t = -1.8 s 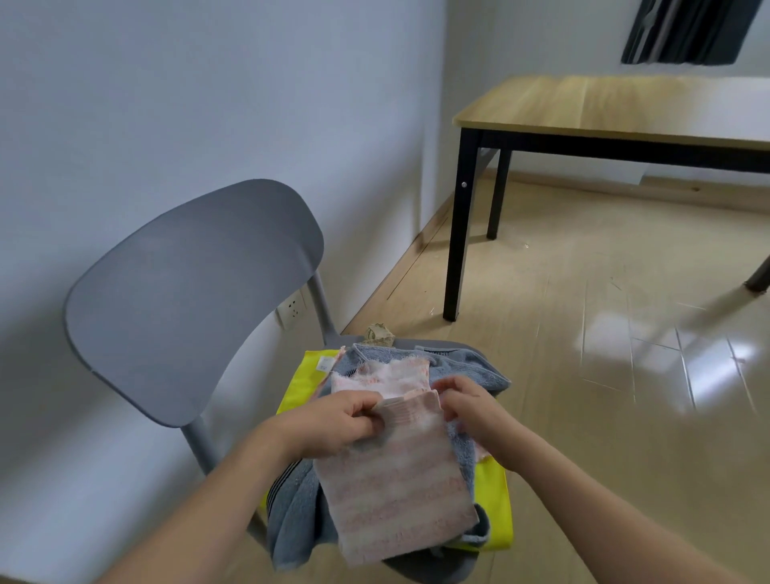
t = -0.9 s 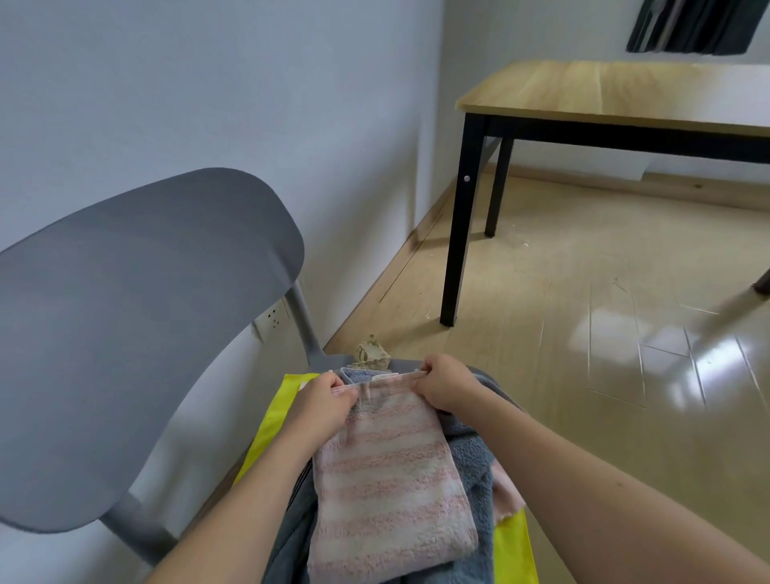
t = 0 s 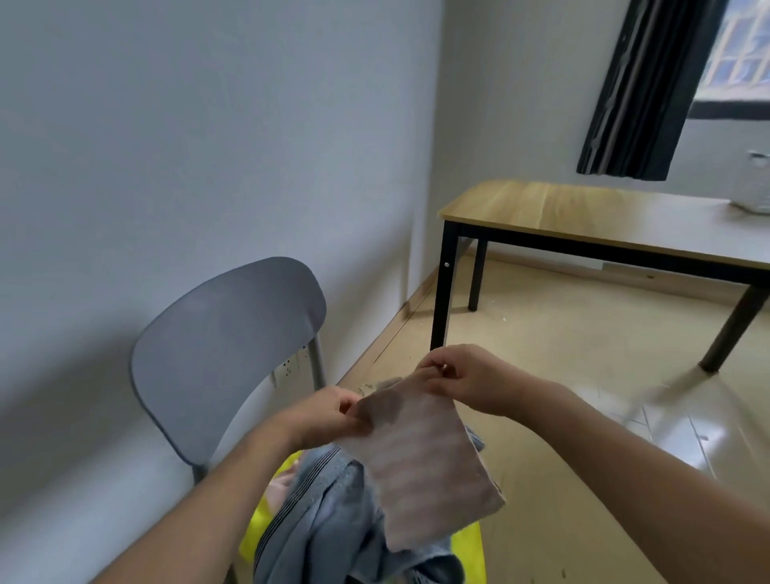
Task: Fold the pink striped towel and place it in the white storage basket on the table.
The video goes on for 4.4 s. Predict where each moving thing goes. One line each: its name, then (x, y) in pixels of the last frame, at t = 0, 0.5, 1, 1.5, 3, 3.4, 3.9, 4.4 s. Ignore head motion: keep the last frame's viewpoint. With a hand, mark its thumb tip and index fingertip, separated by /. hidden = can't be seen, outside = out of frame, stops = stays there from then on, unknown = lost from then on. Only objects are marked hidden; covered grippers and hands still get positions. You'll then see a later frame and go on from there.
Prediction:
pink striped towel: (423, 460) (434, 466) (393, 462) (400, 482) (405, 466) (402, 456) (396, 458) (393, 456)
left hand: (375, 431)/(363, 431) (379, 396)/(384, 390) (361, 522)/(377, 503) (365, 495)/(366, 499) (415, 559)/(404, 476) (390, 512)/(396, 477) (359, 443)/(355, 457) (354, 437)/(336, 457)
right hand: (421, 380)/(414, 378) (474, 373)/(475, 381) (460, 510)/(447, 496) (439, 512)/(445, 513) (470, 492)/(444, 467) (454, 439)/(439, 440) (428, 421)/(426, 424) (420, 426)/(430, 435)

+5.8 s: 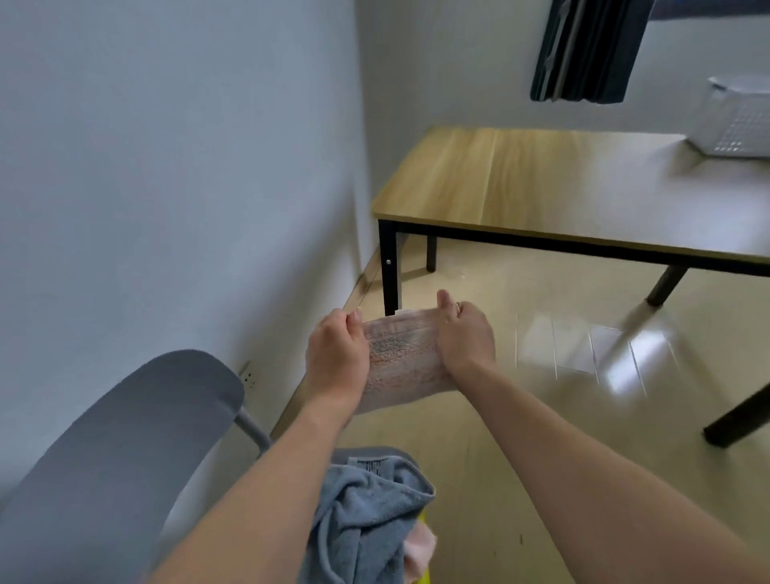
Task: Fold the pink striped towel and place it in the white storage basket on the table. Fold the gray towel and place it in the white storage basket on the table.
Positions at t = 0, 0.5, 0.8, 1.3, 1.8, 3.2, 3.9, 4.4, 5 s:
pink striped towel: (404, 359) outside outside outside outside outside outside hidden hidden
left hand: (352, 304)/(356, 328) outside outside outside outside (762, 113)/(750, 124) outside outside outside
right hand: (447, 286)/(441, 315) outside outside outside outside (755, 97)/(766, 95) outside outside outside

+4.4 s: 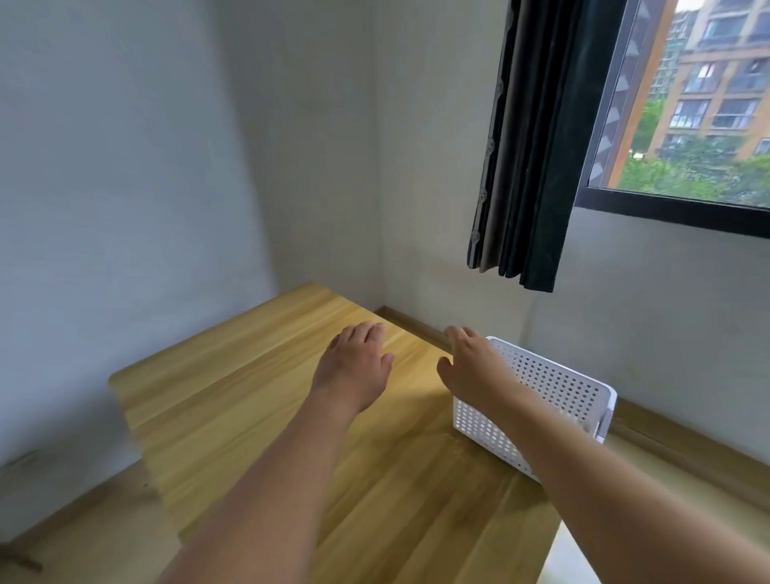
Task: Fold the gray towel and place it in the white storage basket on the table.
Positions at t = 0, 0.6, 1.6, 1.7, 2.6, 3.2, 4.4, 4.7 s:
left hand: (392, 348)/(381, 320) (128, 386)/(131, 346) outside outside outside outside outside outside
right hand: (445, 357)/(445, 337) (229, 390)/(245, 353) outside outside outside outside outside outside

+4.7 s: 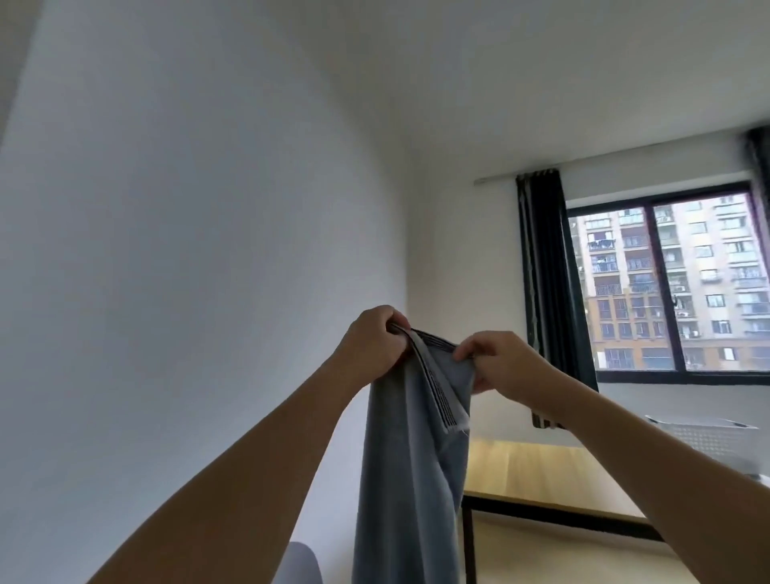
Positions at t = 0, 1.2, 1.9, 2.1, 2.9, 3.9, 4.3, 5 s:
gray towel: (415, 458) (434, 421) (390, 471) (395, 492) outside outside outside outside
left hand: (394, 335)/(410, 330) (390, 280)/(372, 290) (347, 346)/(360, 338) (351, 347)/(362, 342) outside outside outside outside
right hand: (482, 365)/(455, 368) (478, 305)/(467, 290) (440, 356)/(436, 351) (443, 358)/(445, 356) outside outside outside outside

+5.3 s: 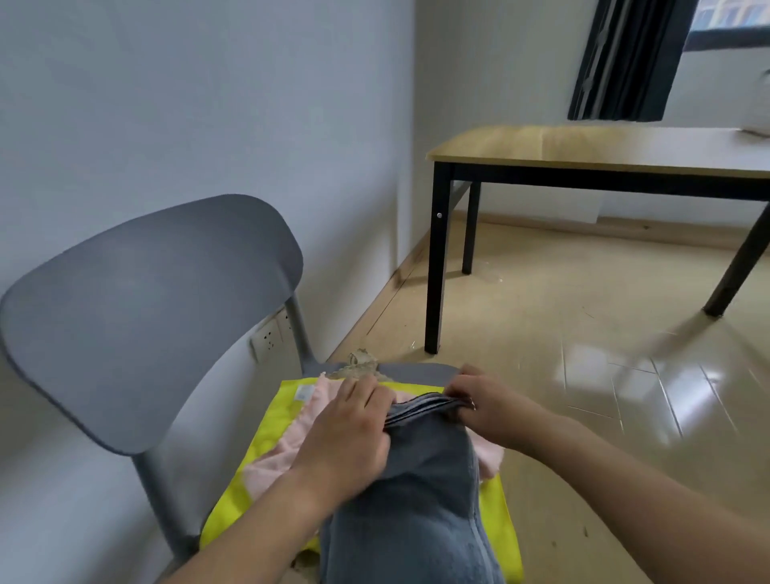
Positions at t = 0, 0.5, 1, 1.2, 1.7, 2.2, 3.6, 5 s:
gray towel: (411, 500) outside outside (412, 577) (423, 546) outside outside (433, 480)
left hand: (374, 432)/(389, 411) (349, 546)/(363, 550) (337, 535)/(351, 538) (324, 540)/(330, 528) (275, 341)/(260, 361) unknown
right hand: (453, 406)/(444, 401) (457, 520)/(446, 510) (422, 489)/(413, 484) (417, 462)/(411, 463) (536, 310)/(536, 298) (717, 155)/(562, 163) (572, 372)/(502, 364) (491, 425)/(481, 419)

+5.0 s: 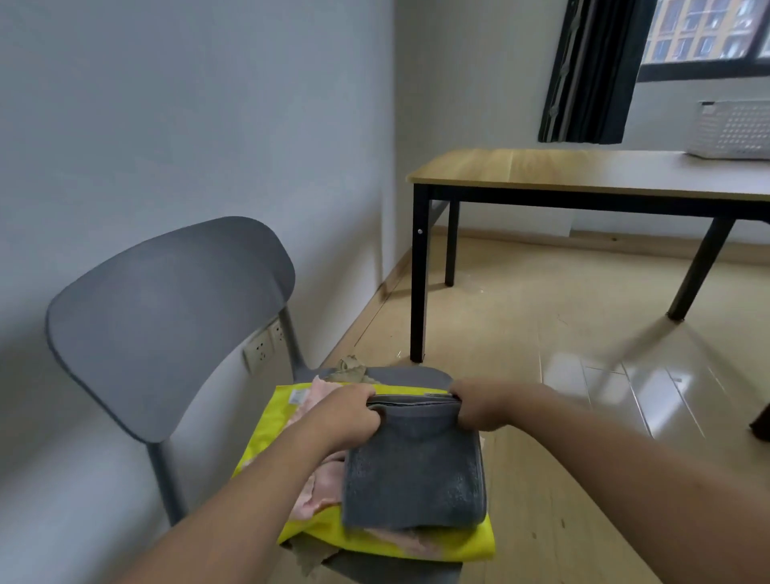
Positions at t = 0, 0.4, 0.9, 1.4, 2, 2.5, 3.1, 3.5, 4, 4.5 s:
gray towel: (415, 464) (413, 457) (402, 390) (400, 501) (406, 480) (415, 427) (444, 344) (500, 136) outside outside
left hand: (372, 412)/(377, 415) (373, 407)/(376, 399) (361, 396)/(360, 382) (355, 513)/(347, 504) (355, 448)/(352, 440) (353, 389)/(357, 401) (401, 310)/(402, 328) (449, 88)/(455, 105) outside outside
right hand: (464, 414)/(456, 409) (450, 415)/(444, 407) (442, 403)/(438, 386) (437, 525)/(436, 500) (427, 465)/(435, 463) (431, 409)/(430, 408) (456, 308)/(455, 329) (522, 97)/(521, 148) outside outside

